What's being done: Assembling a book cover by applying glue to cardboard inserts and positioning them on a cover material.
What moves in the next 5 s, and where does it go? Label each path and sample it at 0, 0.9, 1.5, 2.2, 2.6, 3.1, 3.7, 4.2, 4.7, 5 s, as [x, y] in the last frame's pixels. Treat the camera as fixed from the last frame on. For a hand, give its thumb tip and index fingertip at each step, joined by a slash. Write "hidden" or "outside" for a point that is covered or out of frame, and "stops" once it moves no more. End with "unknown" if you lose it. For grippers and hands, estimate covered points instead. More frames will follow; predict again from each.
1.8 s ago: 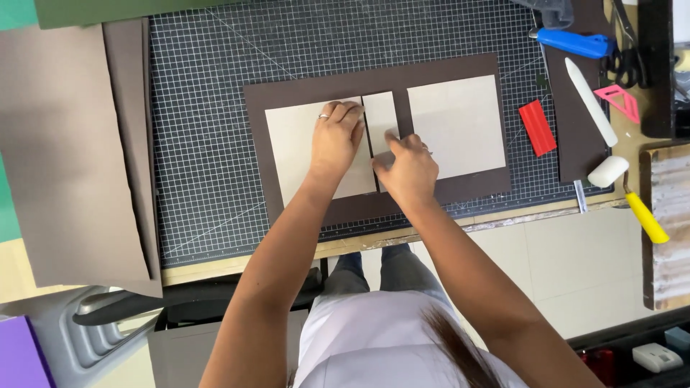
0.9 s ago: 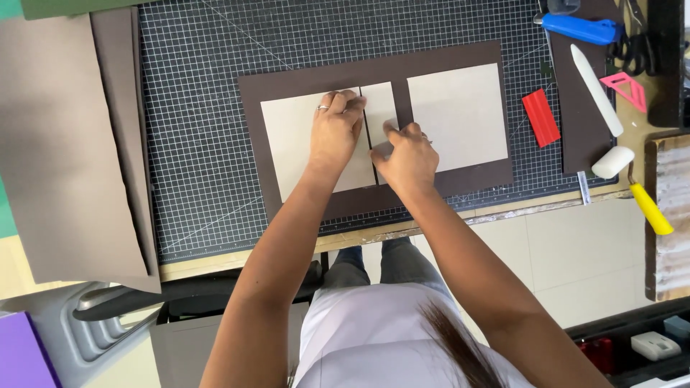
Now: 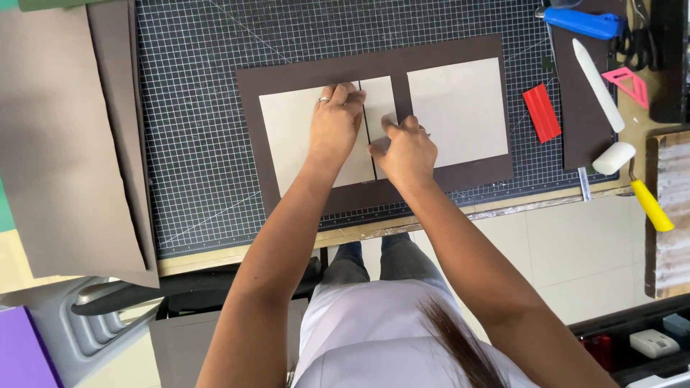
left hand: [356, 111]/[361, 98] [372, 149]/[361, 97] [370, 150]/[360, 96] [369, 150]/[359, 98] [367, 149]/[359, 99] [369, 149]/[361, 98] [388, 158]/[383, 102] [428, 149]/[410, 107] [431, 134]/[399, 110] [436, 120]/[410, 108]
right hand: [373, 149]/[385, 122] [378, 154]/[385, 121] [377, 155]/[384, 122] [388, 173]/[384, 171] [392, 177]/[382, 169] [390, 177]/[381, 169] [400, 196]/[393, 167] [501, 123]/[500, 111] [509, 119]/[500, 114] [512, 118]/[501, 113]

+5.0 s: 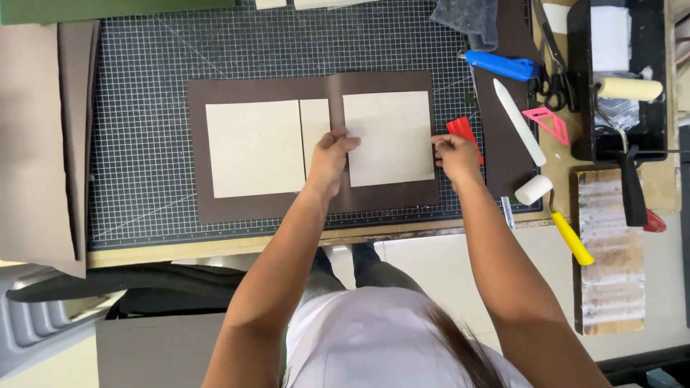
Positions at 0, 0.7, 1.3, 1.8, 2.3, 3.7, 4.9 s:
left hand: [359, 140]/[344, 129] [353, 145]/[334, 134] [354, 141]/[344, 131] [356, 142]/[341, 131] [441, 151]/[447, 134] [391, 151]/[398, 125] [381, 182]/[377, 123]
right hand: [440, 145]/[432, 140] [439, 143]/[435, 140] [444, 138]/[439, 141] [446, 143]/[441, 137] [422, 166]/[426, 130] [408, 155]/[412, 131] [380, 114]/[372, 92]

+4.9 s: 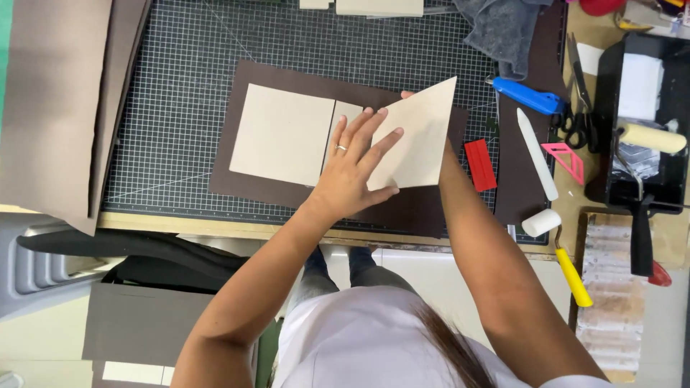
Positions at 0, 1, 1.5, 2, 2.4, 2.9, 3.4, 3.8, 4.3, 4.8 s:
square beige cardboard panel: [410, 140] [409, 165] [428, 177] [448, 167] [437, 168] [454, 163] [522, 207] [522, 261] [518, 236] [448, 137]
left hand: [396, 190]/[402, 132] [396, 226]/[362, 136] [404, 239]/[368, 147] [381, 217]/[356, 152] [355, 185]/[350, 164] [375, 176]/[371, 158] [437, 185]/[438, 171] [447, 203]/[448, 187] [414, 190]/[422, 188] [353, 135]/[353, 118]
right hand: [405, 125]/[401, 102] [445, 162]/[440, 146] [462, 174]/[455, 160] [481, 167]/[471, 154] [490, 160]/[477, 148] [507, 160]/[491, 148] [585, 163]/[558, 144] [632, 223]/[595, 197] [657, 248]/[611, 189] [505, 152]/[521, 141]

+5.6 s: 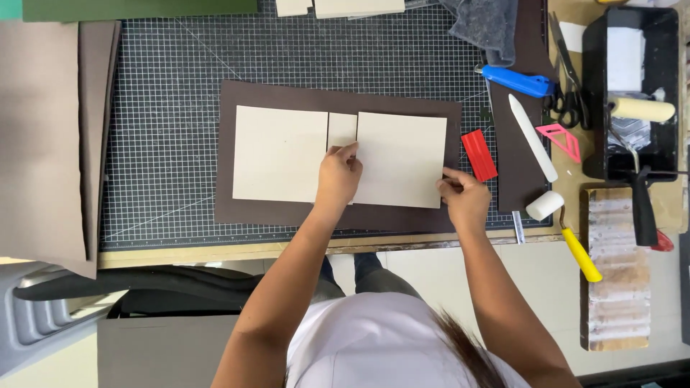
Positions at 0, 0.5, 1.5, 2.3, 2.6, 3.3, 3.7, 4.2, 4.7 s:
left hand: [355, 162]/[355, 147] [352, 163]/[355, 150] [352, 162]/[356, 151] [347, 171]/[356, 152] [346, 170]/[356, 151] [349, 172]/[356, 150] stops

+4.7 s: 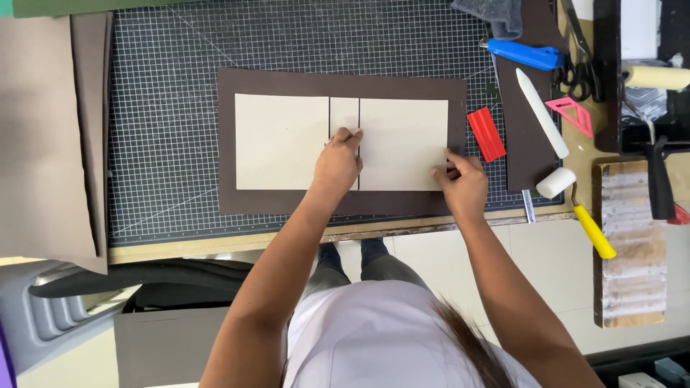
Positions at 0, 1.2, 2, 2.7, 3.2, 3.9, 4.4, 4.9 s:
left hand: [353, 160]/[359, 134] [356, 160]/[361, 125] [361, 183]/[364, 126] [360, 192]/[361, 163] [363, 190]/[364, 157] [361, 190]/[362, 159] [361, 189]/[362, 166] [359, 152]/[362, 118]
right hand: [435, 172]/[447, 153] [434, 175]/[445, 157] [428, 170]/[429, 147] [384, 206]/[375, 199] [381, 199]/[373, 193] [381, 198]/[372, 192] [410, 181]/[404, 179] [418, 178]/[428, 119]

